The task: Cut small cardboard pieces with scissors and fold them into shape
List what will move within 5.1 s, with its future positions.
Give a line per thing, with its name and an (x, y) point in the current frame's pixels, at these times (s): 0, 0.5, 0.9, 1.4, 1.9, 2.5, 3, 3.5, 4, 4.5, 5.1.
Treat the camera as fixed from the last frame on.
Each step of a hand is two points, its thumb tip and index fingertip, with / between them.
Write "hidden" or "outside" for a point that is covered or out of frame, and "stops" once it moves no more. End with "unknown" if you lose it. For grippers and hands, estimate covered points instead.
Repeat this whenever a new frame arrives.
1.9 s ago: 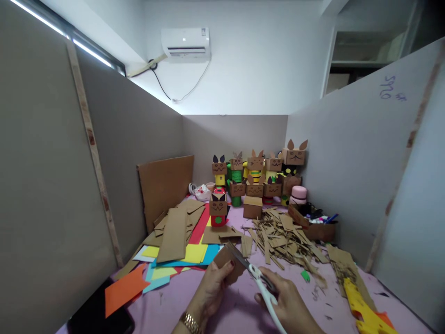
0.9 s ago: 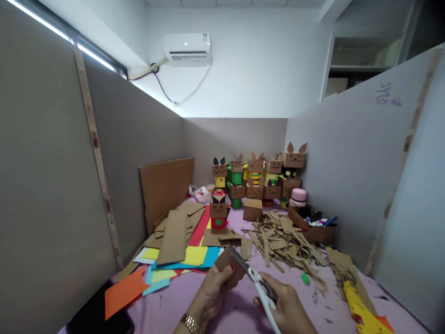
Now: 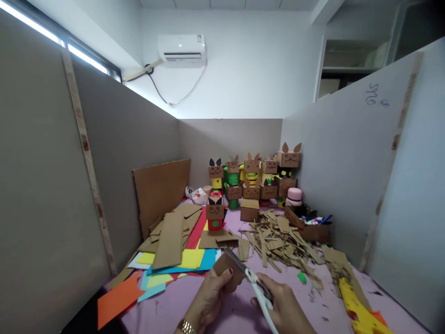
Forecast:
white-handled scissors: (253, 280) (255, 278) (254, 278) (254, 278) (255, 277) (268, 267) (273, 269) stops
small stack of cardboard squares: (229, 270) (233, 272) (232, 272) (235, 276) (237, 278) (234, 273) (243, 280) (252, 316) (257, 331) outside (256, 333)
left hand: (234, 268)/(235, 258) (241, 274)/(243, 259) (240, 275)/(242, 261) (241, 276)/(244, 264) (244, 280)/(249, 265) (238, 270)/(239, 261) (249, 281)/(252, 273) (247, 306)/(243, 293) (249, 316)/(250, 318) (251, 320)/(251, 321) outside/(252, 322)
right hand: (256, 300)/(250, 279) (258, 298)/(251, 276) (258, 298)/(251, 276) (258, 297)/(250, 276) (259, 295)/(251, 274) (274, 285)/(272, 259) (262, 275)/(256, 272) (260, 318)/(253, 318) outside (267, 333)/(257, 314) outside

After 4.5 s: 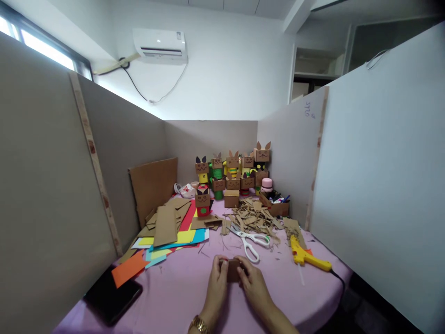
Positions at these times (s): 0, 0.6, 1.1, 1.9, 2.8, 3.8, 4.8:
left hand: (228, 260)/(229, 263) (233, 268)/(230, 263) (233, 270)/(229, 264) (230, 274)/(228, 267) (225, 276)/(229, 263) stops
right hand: (238, 267)/(233, 260) (240, 269)/(236, 271) (240, 270)/(235, 271) (239, 272)/(234, 271) (243, 272)/(237, 272) (244, 272)/(237, 269) (242, 276)/(234, 266)

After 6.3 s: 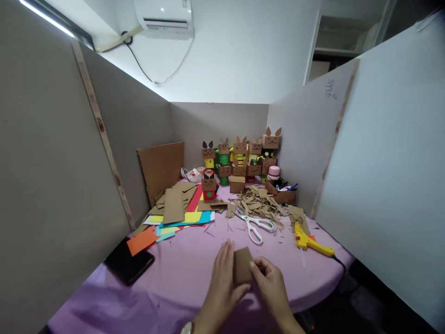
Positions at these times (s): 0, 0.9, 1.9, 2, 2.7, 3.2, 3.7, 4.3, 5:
small stack of cardboard squares: (242, 265) (249, 286) (252, 277) (251, 276) (242, 270) (238, 261) (237, 261) (237, 260) (237, 256)
left hand: (242, 281)/(235, 246) (246, 303)/(250, 264) (245, 276)/(253, 269) (243, 275)/(252, 270) (247, 280)/(232, 254) (238, 264)/(238, 251) (243, 265)/(242, 249) (238, 262)/(240, 251) (235, 260)/(232, 243)
right hand: (248, 261)/(248, 270) (252, 282)/(241, 268) (256, 271)/(246, 272) (255, 268)/(246, 269) (244, 267)/(239, 266) (241, 259)/(236, 258) (243, 259)/(234, 249) (239, 259)/(233, 256) (242, 261)/(232, 251)

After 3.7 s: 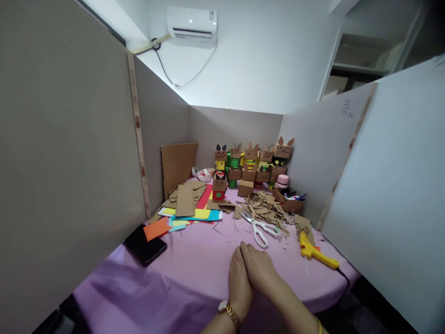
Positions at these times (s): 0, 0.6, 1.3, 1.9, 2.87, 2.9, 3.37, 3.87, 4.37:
white-handled scissors: (257, 225) (257, 225) (257, 225) (257, 225) (257, 225) (257, 225) (257, 225) (256, 224) (270, 235)
small stack of cardboard squares: (243, 257) (243, 257) (243, 253) (243, 256) (242, 254) (242, 253) (248, 262) (231, 254) (223, 263)
left hand: (248, 261)/(248, 247) (244, 258)/(246, 248) (241, 256)/(239, 241) (239, 253)/(240, 243) (245, 254)/(242, 241) (248, 257)/(241, 241) (249, 258)/(250, 251) (229, 250)/(229, 246) (224, 260)/(224, 255)
right hand: (249, 255)/(241, 246) (246, 256)/(239, 252) (248, 257)/(239, 247) (246, 257)/(239, 247) (246, 259)/(239, 248) (247, 257)/(240, 248) (254, 258)/(250, 244) (263, 235)/(264, 222) (270, 238)/(269, 231)

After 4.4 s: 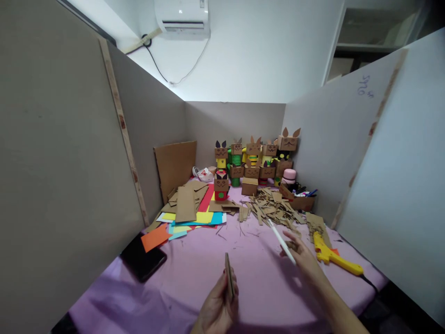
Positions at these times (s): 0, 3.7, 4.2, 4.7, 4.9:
white-handled scissors: (281, 240) (276, 264) (292, 276) stops
small stack of cardboard squares: (229, 277) hidden outside (266, 323) (261, 326)
right hand: (282, 245)/(279, 235) (287, 281)/(277, 264) outside (276, 318)/outside (272, 331)/outside

